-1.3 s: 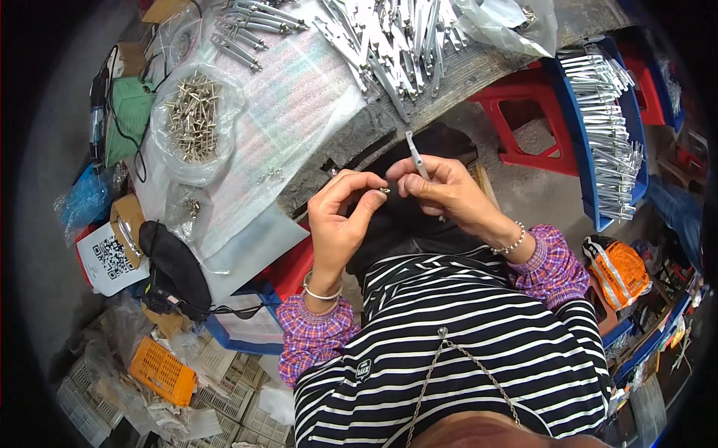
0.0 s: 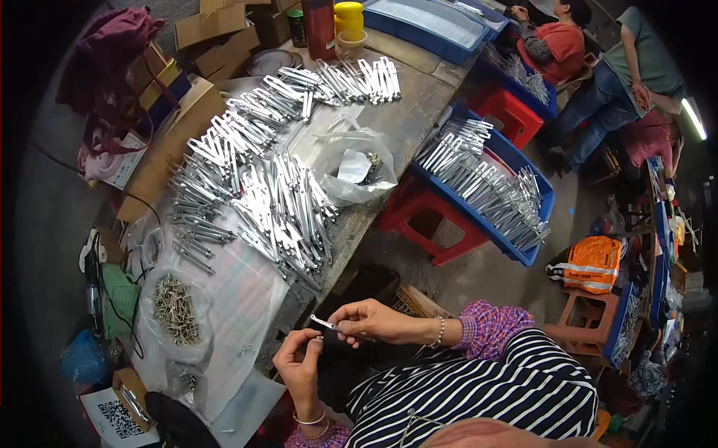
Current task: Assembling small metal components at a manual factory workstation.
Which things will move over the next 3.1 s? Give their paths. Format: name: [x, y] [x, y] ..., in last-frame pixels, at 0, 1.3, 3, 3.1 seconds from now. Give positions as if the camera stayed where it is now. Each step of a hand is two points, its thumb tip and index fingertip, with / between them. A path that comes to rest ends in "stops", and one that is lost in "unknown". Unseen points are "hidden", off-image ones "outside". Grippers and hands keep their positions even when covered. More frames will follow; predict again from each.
flat silver metal strip: [329, 325] [324, 340] [333, 356] [334, 357]
small metal pin: [320, 337] hidden [333, 344] [334, 345]
left hand: [317, 338]/[317, 335] [316, 337]/[314, 334] [330, 345]/[330, 338] [331, 346]/[331, 340]
right hand: [339, 328]/[328, 326] [340, 343]/[333, 335] [352, 349]/[343, 341] [353, 349]/[343, 342]

